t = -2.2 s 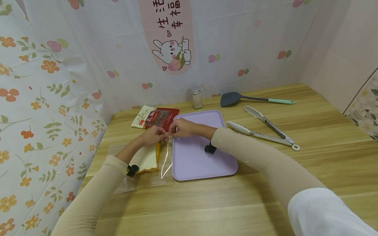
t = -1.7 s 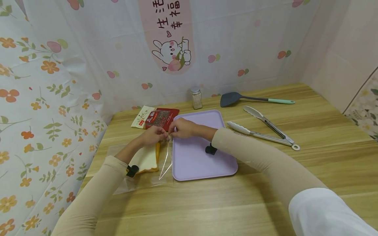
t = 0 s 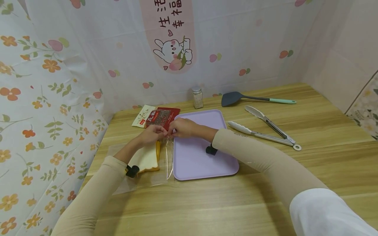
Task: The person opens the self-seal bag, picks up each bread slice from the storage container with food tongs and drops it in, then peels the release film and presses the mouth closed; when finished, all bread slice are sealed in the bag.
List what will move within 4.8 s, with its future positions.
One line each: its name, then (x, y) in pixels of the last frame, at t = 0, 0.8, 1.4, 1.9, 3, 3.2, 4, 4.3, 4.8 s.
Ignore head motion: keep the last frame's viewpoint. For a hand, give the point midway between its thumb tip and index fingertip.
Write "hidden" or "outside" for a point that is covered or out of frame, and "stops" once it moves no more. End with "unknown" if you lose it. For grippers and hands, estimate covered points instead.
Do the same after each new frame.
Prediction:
right hand: (171, 138) (172, 137) (173, 135) (172, 136) (174, 135) (174, 136) (176, 137) (178, 138) (183, 149)

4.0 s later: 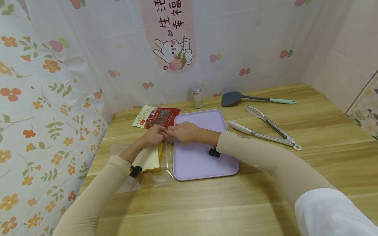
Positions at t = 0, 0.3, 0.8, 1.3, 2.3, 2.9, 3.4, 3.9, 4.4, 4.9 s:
clear self-seal bag with bread slices: (146, 161) (147, 161) (146, 159) (145, 158) (145, 158) (144, 158) (145, 158) (144, 157) stops
thin clear release film strip: (168, 157) (167, 157) (170, 157) (179, 156) (208, 169) (199, 176) (209, 179) (231, 160) (272, 151) (286, 158)
left hand: (168, 137) (170, 136) (167, 134) (165, 133) (166, 133) (166, 133) (166, 133) (164, 132) (160, 132) (157, 136)
right hand: (176, 137) (178, 138) (183, 149) (196, 151) (236, 159) (222, 178) (231, 189) (260, 164) (291, 154) (299, 149)

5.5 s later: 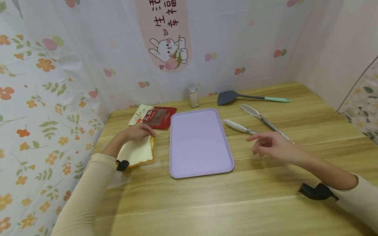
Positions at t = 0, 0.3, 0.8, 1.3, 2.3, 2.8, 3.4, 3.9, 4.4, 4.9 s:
clear self-seal bag with bread slices: (137, 153) (137, 152) (137, 152) (137, 153) (137, 152) (137, 152) (139, 155) (151, 155) (178, 130) (201, 121)
left hand: (153, 134) (152, 135) (152, 135) (153, 134) (153, 134) (154, 134) (149, 130) (144, 124) (143, 114) (166, 103)
right hand: (253, 145) (232, 148) (205, 149) (175, 166) (156, 177) (158, 178) (166, 168) (184, 151) (214, 105) (246, 85)

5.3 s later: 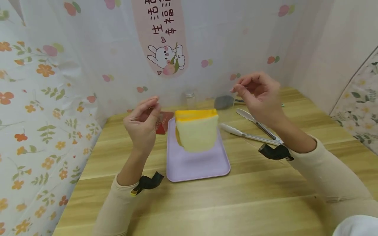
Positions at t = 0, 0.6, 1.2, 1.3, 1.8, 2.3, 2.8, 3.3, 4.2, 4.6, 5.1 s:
clear self-seal bag with bread slices: (197, 130) (197, 134) (199, 133) (198, 133) (201, 133) (201, 136) (203, 138) (204, 138) (205, 136) (204, 131) (204, 130)
left hand: (162, 103) (161, 108) (164, 106) (164, 107) (167, 109) (166, 108) (166, 114) (164, 119) (168, 117) (173, 113) (169, 107)
right hand: (240, 86) (237, 83) (233, 91) (234, 92) (237, 91) (235, 92) (239, 94) (244, 96) (239, 94) (237, 92) (236, 91)

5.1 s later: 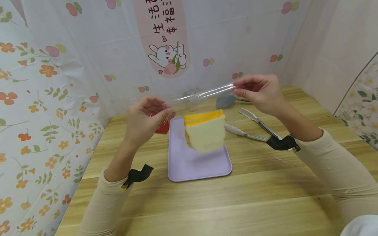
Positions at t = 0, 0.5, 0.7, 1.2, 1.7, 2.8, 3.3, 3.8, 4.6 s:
clear self-seal bag with bread slices: (204, 130) (198, 129) (194, 131) (187, 137) (192, 135) (182, 140) (189, 137) (190, 136) (187, 133)
left hand: (170, 107) (166, 94) (166, 94) (167, 98) (177, 100) (159, 99) (155, 105) (156, 112) (155, 115)
right hand: (238, 90) (237, 89) (232, 85) (185, 106) (187, 104) (214, 112) (227, 102) (229, 94) (218, 99)

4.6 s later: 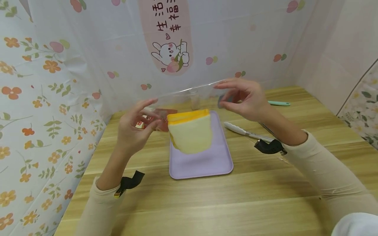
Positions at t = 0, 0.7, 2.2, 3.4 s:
clear self-seal bag with bread slices: (190, 131) (163, 145) (136, 165) (142, 161)
left hand: (158, 112) (130, 123) (117, 134) (130, 141)
right hand: (221, 98) (189, 114) (162, 135) (168, 129)

